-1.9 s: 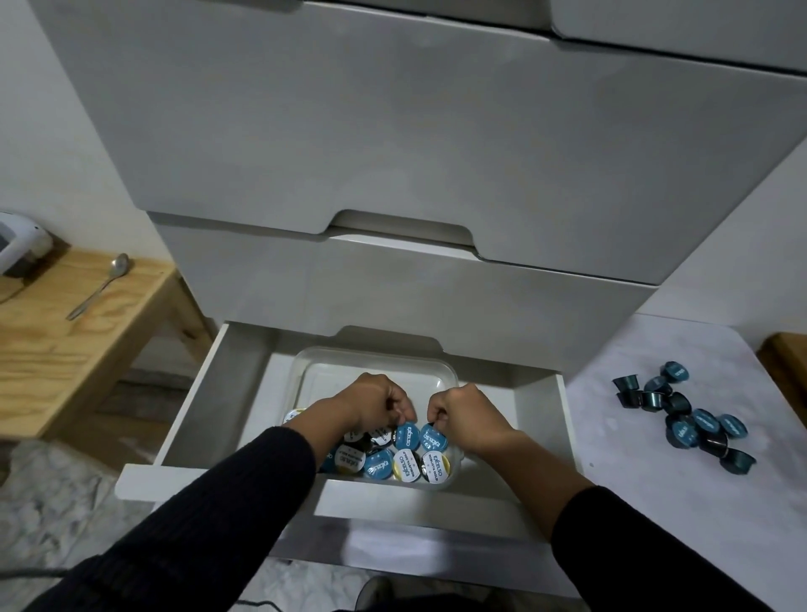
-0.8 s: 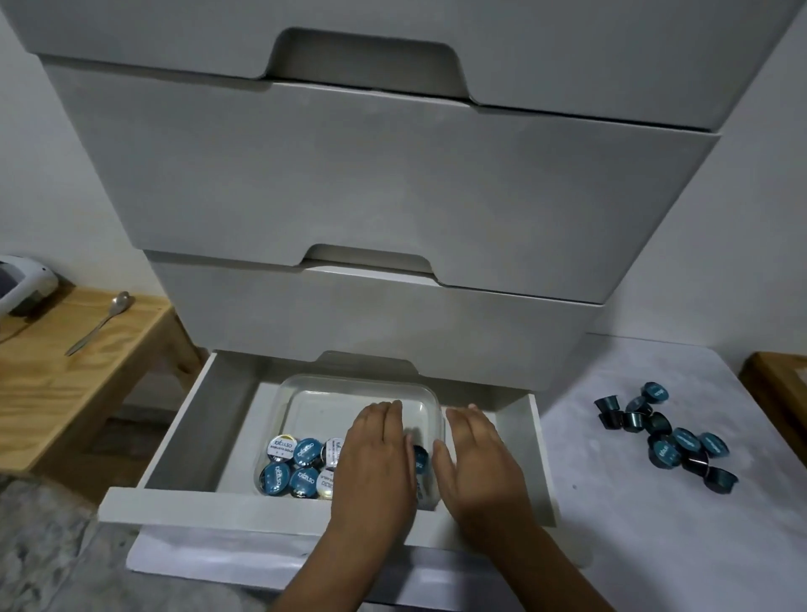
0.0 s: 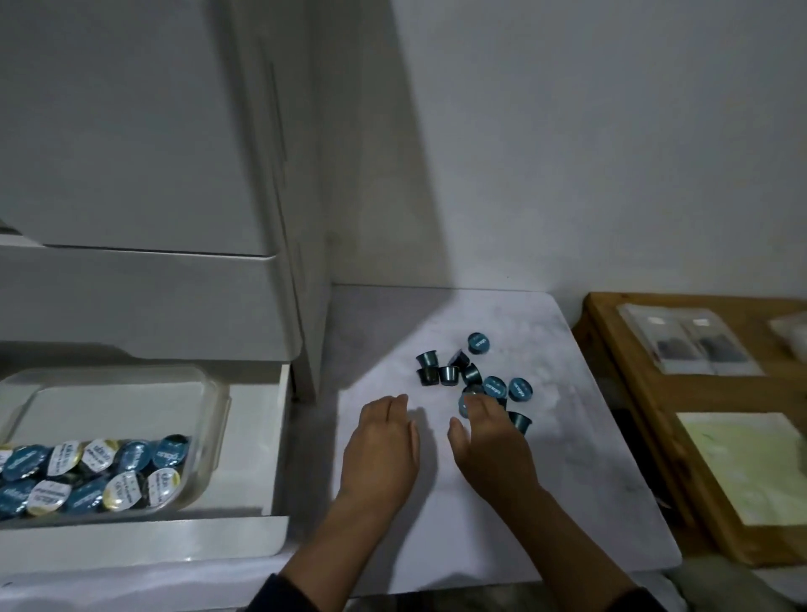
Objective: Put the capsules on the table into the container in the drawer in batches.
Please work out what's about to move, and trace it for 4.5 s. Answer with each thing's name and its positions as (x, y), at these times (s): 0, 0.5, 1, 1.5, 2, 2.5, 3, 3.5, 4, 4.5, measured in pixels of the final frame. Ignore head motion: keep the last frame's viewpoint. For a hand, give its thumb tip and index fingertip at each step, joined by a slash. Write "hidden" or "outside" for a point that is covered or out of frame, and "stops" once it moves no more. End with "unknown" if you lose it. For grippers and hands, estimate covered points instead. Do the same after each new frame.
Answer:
teal-lidded coffee capsule: (429, 376) (429, 376) (434, 377) (441, 382) (395, 354) (174, 377) (0, 411) (28, 424) (32, 427) (14, 433)
teal-lidded coffee capsule: (470, 400) (470, 400) (468, 406) (463, 411) (440, 360) (218, 380) (9, 415) (56, 413) (56, 422) (36, 430)
left hand: (411, 425)/(405, 394) (430, 382)/(424, 360) (435, 388)/(440, 376) (429, 385)/(441, 378) (383, 360)/(383, 342) (145, 391)/(141, 368) outside (8, 401)/(26, 403) (11, 415)/(42, 406) outside/(23, 410)
right hand: (468, 422)/(473, 432) (466, 425)/(470, 405) (472, 414)/(464, 402) (476, 410)/(467, 405) (456, 368)/(451, 352) (249, 380)/(227, 367) (45, 405)/(13, 401) (84, 410)/(61, 405) (73, 420)/(68, 410) (59, 425)/(45, 419)

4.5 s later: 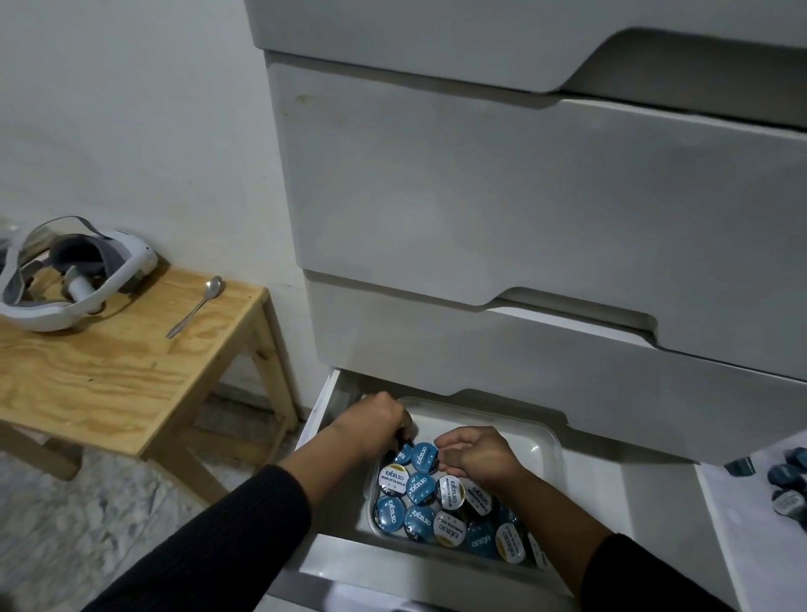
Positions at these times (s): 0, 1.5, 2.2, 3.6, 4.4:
teal-lidded coffee capsule: (740, 467) (740, 467) (740, 467) (752, 482) (803, 473)
white-lidded coffee capsule: (788, 503) (788, 503) (788, 503) (772, 499) outside
left hand: (395, 438)/(407, 433) (747, 525)/(709, 461) (796, 511)/(764, 480) (763, 499)/(770, 492) (789, 465)/outside
right hand: (438, 456)/(435, 449) (732, 525)/(739, 507) outside (805, 501)/(786, 491) outside

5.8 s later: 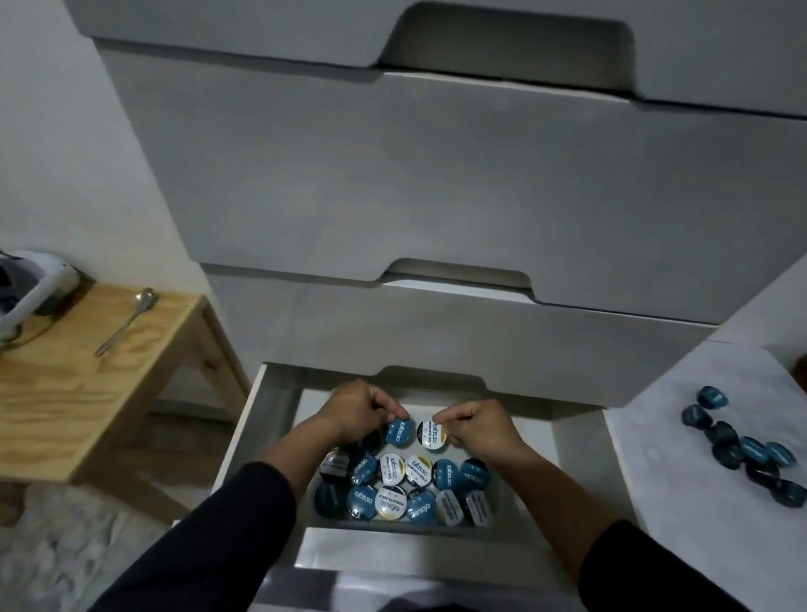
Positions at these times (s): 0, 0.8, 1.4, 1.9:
teal-lidded coffee capsule: (400, 432) (393, 442) (409, 451) (427, 460)
left hand: (392, 413)/(405, 416) (393, 422)/(401, 417) (404, 432)/(395, 392) (565, 457)/(545, 409)
right hand: (445, 422)/(431, 420) (437, 432)/(430, 419) (433, 452)/(438, 443) (584, 461)/(585, 431)

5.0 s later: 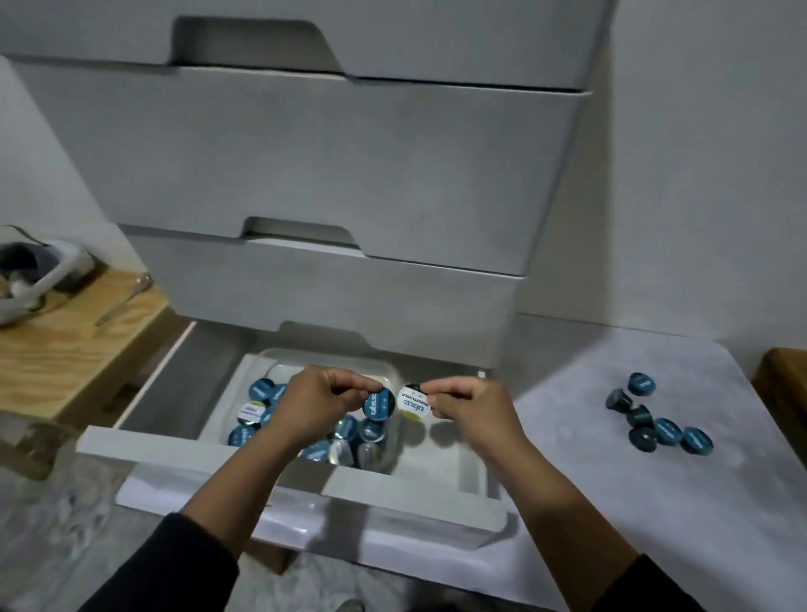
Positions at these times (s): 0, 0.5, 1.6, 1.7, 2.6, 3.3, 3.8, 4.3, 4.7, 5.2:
teal-lidded coffee capsule: (378, 404) (352, 391) (351, 403) stops
white-lidded coffee capsule: (412, 403) (377, 392) (373, 407) (373, 406) hidden (373, 408) stops
teal-lidded coffee capsule: (643, 438) (643, 438) (643, 438) (643, 438) (643, 438) (643, 438) (652, 442) (630, 440) (626, 445) (623, 443)
teal-lidded coffee capsule: (667, 432) (667, 432) (667, 432) (667, 432) (667, 432) (667, 432) (668, 428) (655, 434) (654, 450) (643, 448)
left hand: (367, 393)/(381, 388) (344, 372)/(355, 376) (344, 388)/(357, 387) (348, 384)/(360, 383) (410, 389)/(408, 349) (660, 451)/(651, 431) (670, 443)/(668, 432) (629, 431)/(637, 429) (642, 443)/(643, 435) (620, 437)/(624, 430)
right hand: (434, 401)/(422, 389) (387, 389)/(376, 383) (380, 387)/(377, 393) (377, 385)/(377, 393) (436, 401)/(452, 387) (681, 470)/(682, 450) (683, 432)/(669, 416) (676, 439)/(664, 432) (672, 459)/(666, 451) (665, 451)/(657, 440)

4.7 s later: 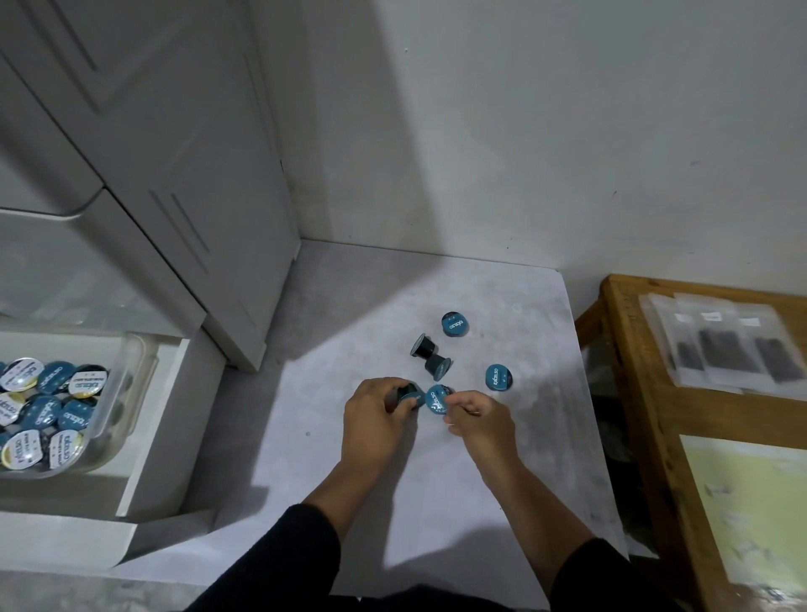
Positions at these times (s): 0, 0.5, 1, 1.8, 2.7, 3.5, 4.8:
teal-lidded coffee capsule: (410, 396) (401, 396) (264, 345) outside outside outside outside
teal-lidded coffee capsule: (439, 399) (431, 396) (332, 350) outside outside outside outside
left hand: (415, 396)/(420, 387) (387, 394)/(394, 385) (240, 362)/(226, 345) outside outside outside (132, 411)/(139, 360)
right hand: (451, 409)/(443, 401) (446, 400)/(443, 388) (351, 353)/(347, 335) outside outside/(12, 324) outside (173, 399)/(204, 365)

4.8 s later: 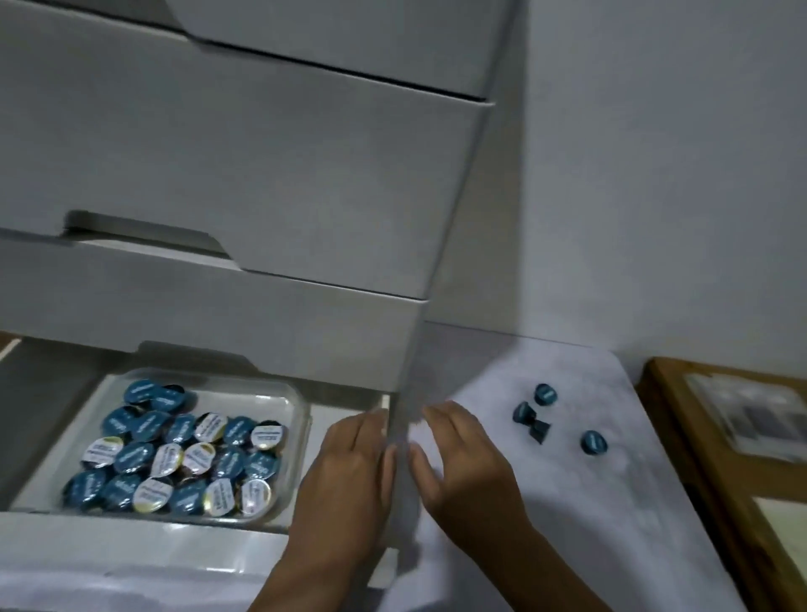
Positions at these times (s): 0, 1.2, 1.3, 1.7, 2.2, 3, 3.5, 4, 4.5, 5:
teal-lidded coffee capsule: (523, 414) (529, 410) (529, 415) (532, 418) (526, 384) (180, 408) (200, 386) (199, 397) stops
teal-lidded coffee capsule: (540, 430) (543, 431) (540, 433) (550, 437) (551, 387) (214, 418) (219, 401) (226, 398) stops
left hand: (398, 452)/(391, 411) (517, 416)/(540, 411) (519, 418)/(537, 413) (522, 414)/(534, 409) (514, 388)/(523, 376) (161, 413)/(162, 398) (178, 385)/(185, 380) (178, 392)/(187, 387) (175, 381)/(183, 384) (159, 410)/(167, 386)
right hand: (417, 445)/(426, 418) (547, 433)/(536, 429) (542, 435)/(532, 432) (561, 438)/(552, 435) (563, 395)/(565, 382) (235, 424)/(220, 414) (228, 400)/(217, 396) (235, 397)/(224, 392) (226, 393)/(226, 393) (185, 409)/(214, 374)

